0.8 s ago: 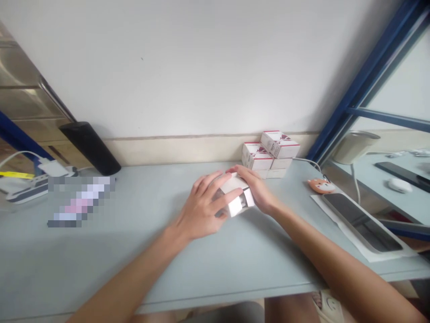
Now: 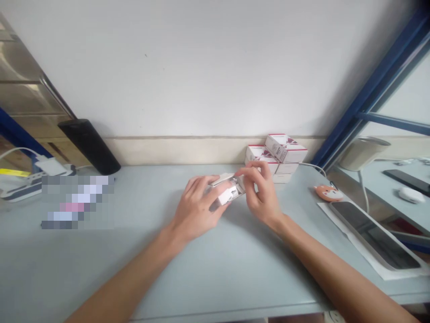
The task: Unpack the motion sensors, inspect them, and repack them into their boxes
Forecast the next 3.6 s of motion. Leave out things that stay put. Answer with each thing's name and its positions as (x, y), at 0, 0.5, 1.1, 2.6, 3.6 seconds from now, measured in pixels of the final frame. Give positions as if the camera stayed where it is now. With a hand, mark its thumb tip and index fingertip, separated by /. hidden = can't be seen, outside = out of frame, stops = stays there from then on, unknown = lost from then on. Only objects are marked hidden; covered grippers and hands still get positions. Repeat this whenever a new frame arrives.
white and red sensor box: (224, 189) (217, 185) (210, 176) (212, 180) (211, 180)
left hand: (225, 198)/(230, 185) (218, 192)/(220, 182) (207, 185)/(205, 175) (205, 189)/(208, 182) (205, 189)/(207, 180)
right hand: (249, 179)/(237, 176) (233, 191)/(228, 185) (236, 189)/(231, 189) (231, 193)/(220, 175) (229, 192)/(223, 179)

